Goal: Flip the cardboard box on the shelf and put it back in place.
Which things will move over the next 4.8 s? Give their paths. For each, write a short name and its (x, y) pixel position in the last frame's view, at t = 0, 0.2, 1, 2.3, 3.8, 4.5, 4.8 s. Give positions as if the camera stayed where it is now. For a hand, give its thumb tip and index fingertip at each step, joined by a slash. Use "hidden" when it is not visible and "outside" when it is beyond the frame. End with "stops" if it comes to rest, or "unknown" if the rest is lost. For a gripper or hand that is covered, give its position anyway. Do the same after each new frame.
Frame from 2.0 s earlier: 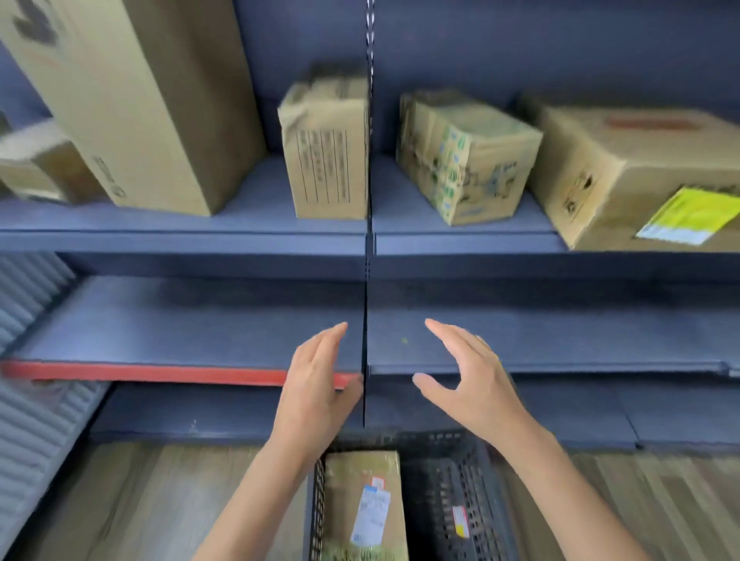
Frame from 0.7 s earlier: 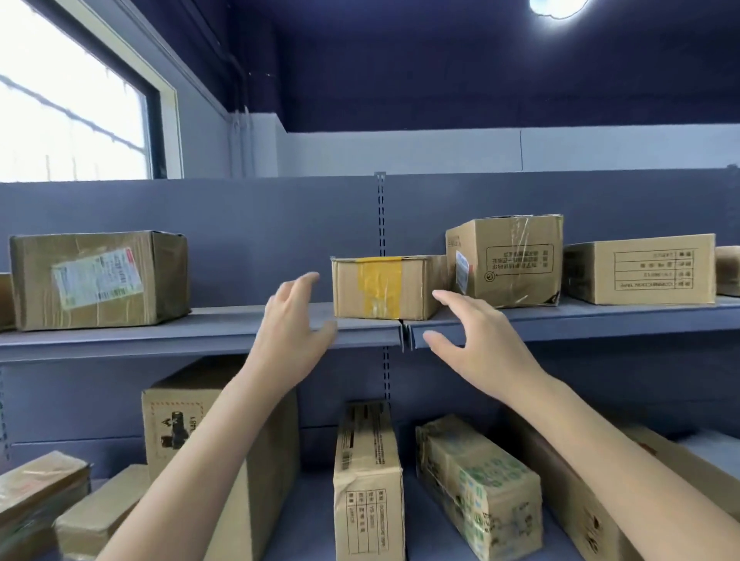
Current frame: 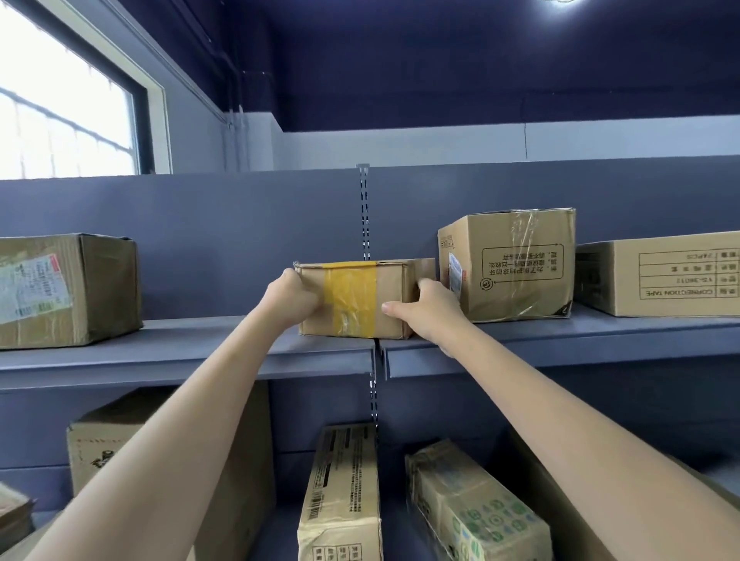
cardboard box with yellow tape: (361, 298) (342, 295) (302, 330) (230, 248) (312, 419) (252, 283) (267, 301)
left hand: (311, 292)/(305, 289) (296, 288)/(284, 272) (248, 332)/(200, 287) (100, 194)/(86, 130) (228, 524)/(237, 380) (219, 379)/(176, 309) (167, 285)/(26, 216)
right hand: (383, 300)/(405, 293) (370, 299)/(389, 289) (366, 333)/(374, 286) (322, 225)/(387, 165) (390, 386)/(381, 393) (380, 371)/(385, 350) (399, 311)/(399, 261)

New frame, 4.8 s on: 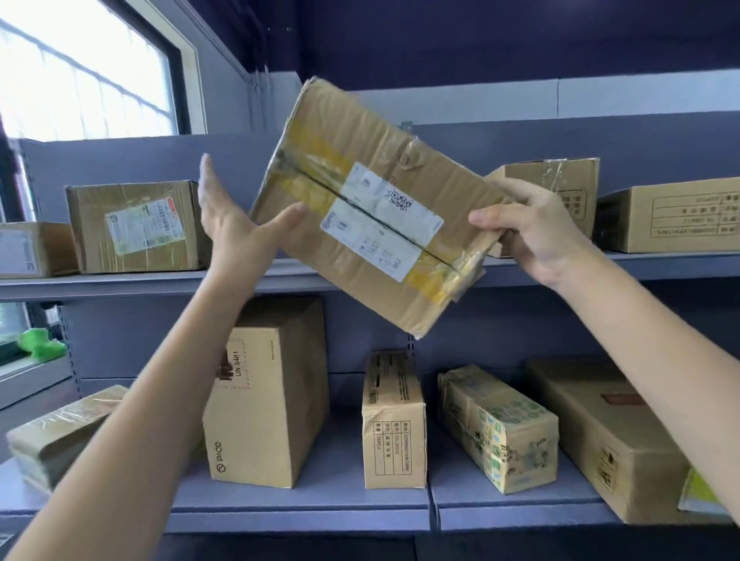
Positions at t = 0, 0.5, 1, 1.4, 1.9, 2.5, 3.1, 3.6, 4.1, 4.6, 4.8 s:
cardboard box with yellow tape: (379, 211) (366, 208) (343, 215) (335, 220) (331, 223) (322, 224) (320, 222) stops
cardboard box with red print and white label: (555, 191) (555, 191) (555, 191) (555, 191) (555, 191) (555, 191) (555, 191) (555, 191) (555, 191) (541, 212) (544, 205)
left hand: (303, 204)/(209, 155) (287, 201)/(282, 190) (293, 221)/(263, 201) (294, 224)/(267, 210) (294, 227)/(267, 214) (288, 230)/(260, 222) (295, 225)/(260, 205) (422, 214)/(381, 193) (516, 216)/(479, 200) (527, 224)/(504, 219) (528, 217)/(506, 211)
right hand: (465, 221)/(463, 188) (427, 157)/(433, 155) (384, 217)/(417, 168) (369, 220)/(393, 191) (366, 223)/(388, 202) (355, 225)/(378, 203) (399, 228)/(427, 199) (524, 218)/(545, 180) (588, 221)/(612, 196) (562, 232)/(574, 221) (572, 218)/(580, 212)

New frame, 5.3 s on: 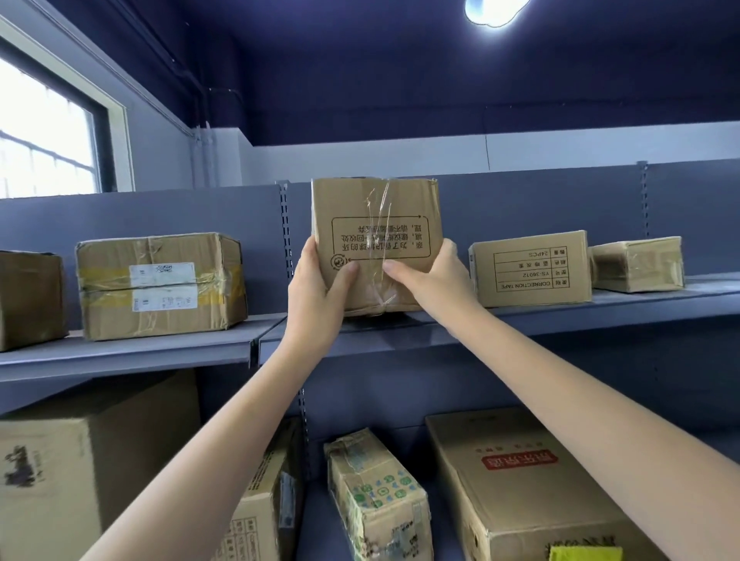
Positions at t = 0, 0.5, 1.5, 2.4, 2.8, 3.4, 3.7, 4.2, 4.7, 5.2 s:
cardboard box with red print and white label: (377, 245) (381, 263) (366, 268) (348, 272) (321, 273) (317, 274) (319, 275) (317, 275) stops
left hand: (352, 261)/(334, 229) (354, 286)/(344, 248) (293, 284)/(295, 252) (301, 288)/(274, 263) (288, 305)/(228, 239) (290, 298)/(255, 224) (296, 297)/(264, 230) (293, 295)/(260, 234) (277, 274)/(254, 230) (361, 286)/(342, 242)
right hand: (387, 257)/(422, 244) (396, 254)/(448, 236) (380, 230)/(400, 190) (384, 277)/(417, 216) (354, 285)/(396, 221) (352, 281)/(367, 212) (351, 282)/(364, 219) (351, 280)/(364, 222) (369, 270)/(385, 216) (473, 290)/(495, 239)

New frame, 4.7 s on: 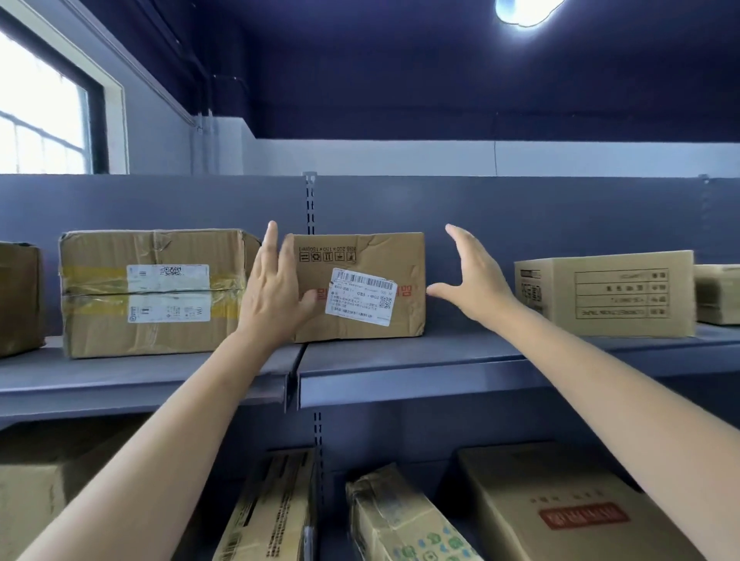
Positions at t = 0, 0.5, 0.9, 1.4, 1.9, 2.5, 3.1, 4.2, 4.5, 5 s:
correction tape carton with handwriting: (607, 295) (607, 295) (581, 294) (571, 282) (612, 223) (602, 263) (553, 312) (486, 276) (516, 297) (568, 351)
left hand: (314, 286)/(289, 230) (424, 308)/(399, 251) (546, 287)/(510, 247) (572, 290)/(558, 295) (717, 241)/(686, 170) outside (665, 252)/(617, 173) (512, 308)/(398, 289) (500, 340)/(420, 316) (710, 462)/(539, 370)
right hand: (426, 285)/(449, 221) (565, 320)/(592, 257) (654, 302)/(693, 250) (672, 295)/(677, 270) outside outside outside outside/(705, 340) outside outside

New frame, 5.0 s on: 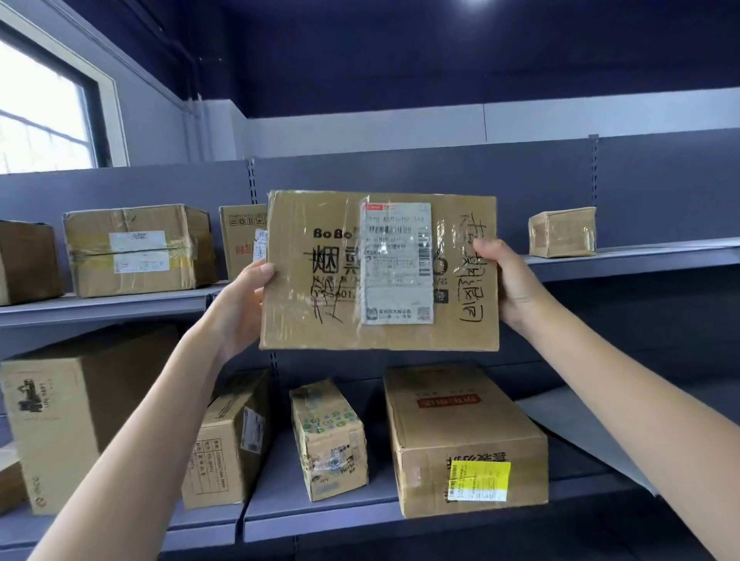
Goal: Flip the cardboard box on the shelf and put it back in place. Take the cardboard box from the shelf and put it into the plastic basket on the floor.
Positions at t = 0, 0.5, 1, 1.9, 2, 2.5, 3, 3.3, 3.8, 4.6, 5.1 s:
correction tape carton with handwriting: (380, 272) (352, 322) (286, 422) outside outside outside outside outside outside outside outside
left hand: (281, 277)/(305, 269) (242, 332)/(276, 331) (186, 509)/(215, 479) outside outside outside outside outside outside outside outside
right hand: (468, 238)/(461, 242) (456, 295)/(426, 299) (339, 473)/(341, 451) outside outside outside outside outside outside outside outside

